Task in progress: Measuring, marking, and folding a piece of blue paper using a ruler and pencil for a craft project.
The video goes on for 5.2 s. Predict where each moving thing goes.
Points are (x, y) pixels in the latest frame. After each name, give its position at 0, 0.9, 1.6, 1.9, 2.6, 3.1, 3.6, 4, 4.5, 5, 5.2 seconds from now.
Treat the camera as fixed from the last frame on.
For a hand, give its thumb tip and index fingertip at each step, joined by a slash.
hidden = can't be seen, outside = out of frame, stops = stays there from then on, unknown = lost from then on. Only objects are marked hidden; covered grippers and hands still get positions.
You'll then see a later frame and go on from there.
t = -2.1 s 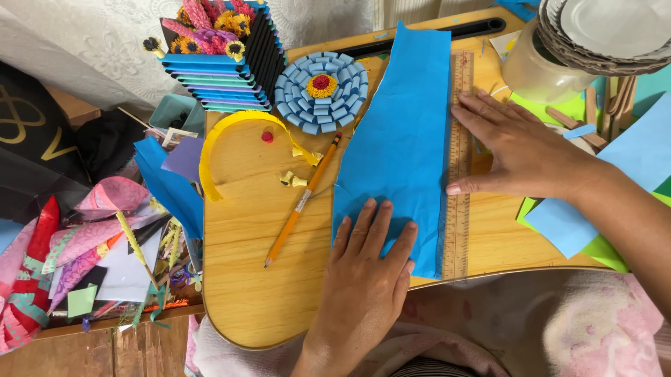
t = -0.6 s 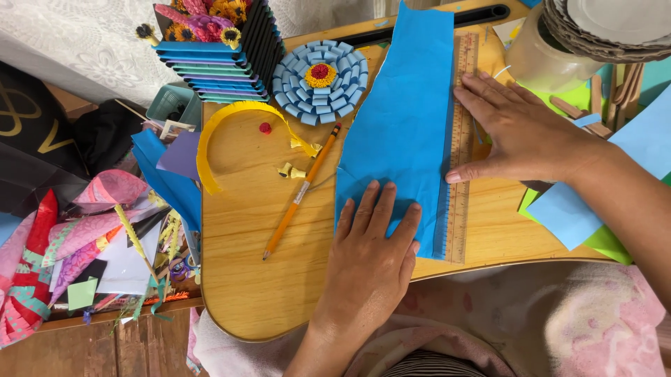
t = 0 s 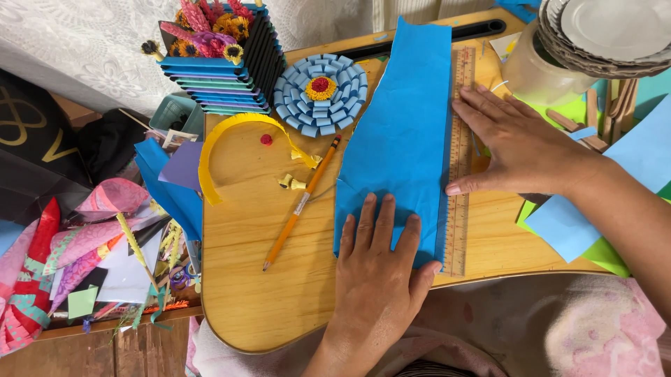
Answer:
orange pencil with red eraser: (303, 202) (303, 202) (303, 202) (305, 200) (276, 190) (351, 310) (389, 297) (396, 289) stops
left hand: (439, 265)/(416, 220) (439, 264)/(416, 220) (418, 259)/(397, 221) (296, 245)/(273, 229) (296, 268)/(290, 273) (405, 248)/(422, 232) (426, 266)/(421, 249) (428, 248)/(431, 230) (433, 263)/(432, 228) stops

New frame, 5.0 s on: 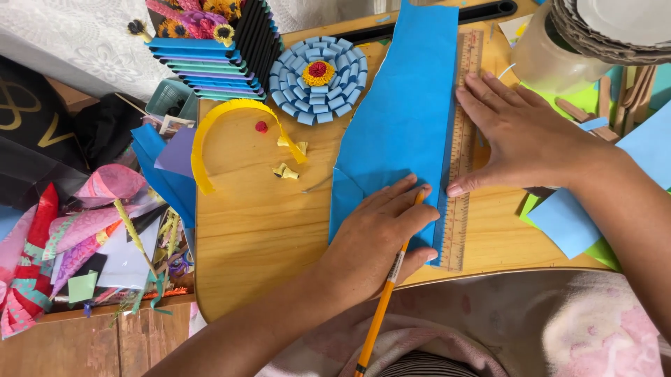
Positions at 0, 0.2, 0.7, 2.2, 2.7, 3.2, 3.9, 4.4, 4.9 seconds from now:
long bright blue paper sheet: (403, 135) (403, 135) (403, 136) (417, 142) (412, 140) (407, 142) stops
clear plastic ruler: (460, 149) (460, 149) (460, 150) (460, 151) (459, 150) (453, 154) (446, 152) (454, 153) (452, 154)
orange pencil with red eraser: (391, 280) (391, 280) (394, 277) (437, 27) (425, 45) (406, 147) stops
left hand: (430, 258)/(430, 222) (430, 257)/(431, 221) (441, 234)/(438, 208) (468, 11)/(449, 36) (460, 14)/(458, 20) (425, 117)/(436, 95) (431, 115)/(439, 97) (428, 115)/(438, 96) (427, 119)/(437, 99)
right hand: (447, 194)/(457, 85) (448, 193)/(458, 86) (449, 196)/(457, 85) (445, 195)/(457, 83) (444, 195)/(457, 84) (443, 194)/(451, 89) (436, 196)/(440, 94) (445, 180)/(454, 85) (443, 180)/(454, 81)

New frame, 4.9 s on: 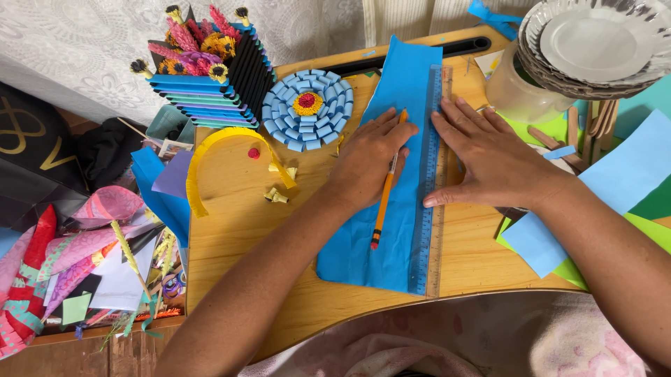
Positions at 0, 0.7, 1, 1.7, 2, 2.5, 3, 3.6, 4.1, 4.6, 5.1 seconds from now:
long bright blue paper sheet: (392, 170) (381, 192) (381, 191) (387, 194) (389, 192) stops
clear plastic ruler: (433, 179) (433, 182) (432, 181) (431, 186) (430, 184) (429, 183) (429, 180) (427, 179) (423, 178) stops
orange pencil with red eraser: (389, 177) (378, 202) (376, 202) (379, 222) (381, 216) stops
left hand: (408, 147)/(417, 129) (397, 168)/(408, 152) (398, 167)/(407, 152) (402, 182)/(408, 164) stops
right hand: (425, 204)/(433, 112) (425, 206)/(431, 112) (424, 206)/(430, 113) (428, 177)/(429, 124) (424, 186)/(433, 110) (420, 197)/(433, 108) (420, 192)/(432, 105) (418, 189)/(431, 105) stops

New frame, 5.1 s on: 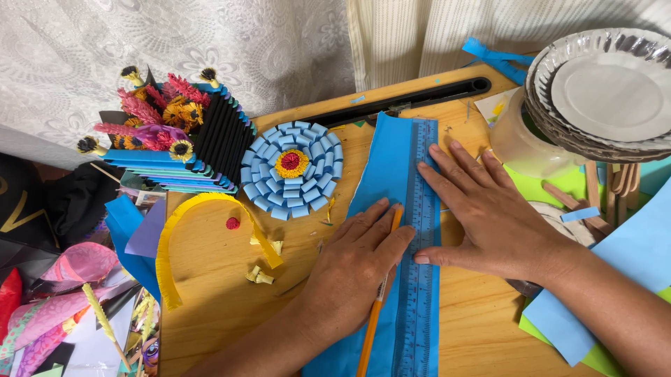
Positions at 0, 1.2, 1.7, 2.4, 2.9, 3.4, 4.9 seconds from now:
clear plastic ruler: (419, 244) (421, 245) (421, 245) (421, 246) (432, 247) stops
right hand: (416, 259)/(419, 164) (415, 264)/(421, 163) (416, 265)/(421, 163) (417, 264)/(421, 163) (428, 269)/(432, 164) stops

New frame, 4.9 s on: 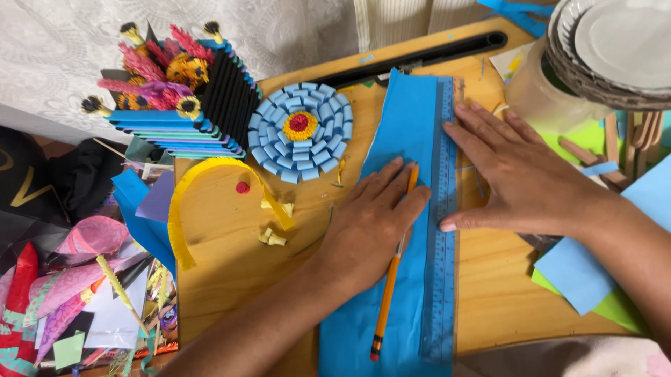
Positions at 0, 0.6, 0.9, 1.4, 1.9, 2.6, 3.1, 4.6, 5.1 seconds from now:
long bright blue paper sheet: (403, 215) (402, 216) (403, 216) (402, 222) (399, 224) (396, 229) (396, 229) (396, 229) (388, 223)
orange pencil with red eraser: (395, 260) (396, 255) (396, 256) (396, 257) (395, 257) (410, 78) (420, 67) (413, 192) (432, 113)
left hand: (417, 215)/(424, 193) (415, 214)/(423, 194) (415, 214)/(423, 194) (431, 223)/(426, 194) (433, 226)/(426, 196) (446, 62)/(441, 82) (442, 50)/(436, 75) (468, 134)/(430, 139) (395, 72)/(422, 57)

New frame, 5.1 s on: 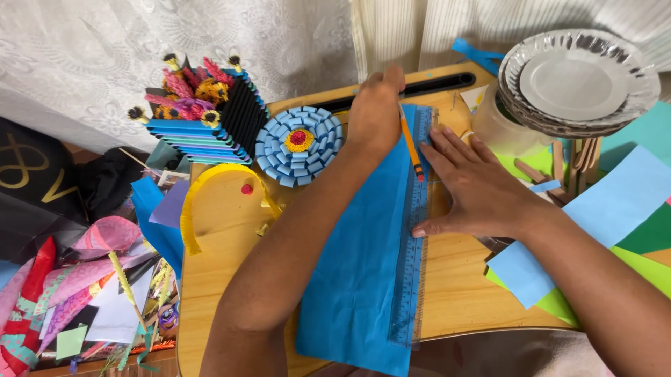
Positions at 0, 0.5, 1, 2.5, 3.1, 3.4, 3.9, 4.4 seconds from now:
long bright blue paper sheet: (371, 232) (375, 175) (383, 185) (390, 190) stops
clear plastic ruler: (416, 222) (416, 224) (415, 221) (420, 208) stops
orange pencil with red eraser: (408, 136) (400, 58) (361, 267) (363, 274) stops
left hand: (377, 102)/(398, 91) (382, 25)/outside (383, 244)/(377, 210) (385, 248)/(378, 216) stops

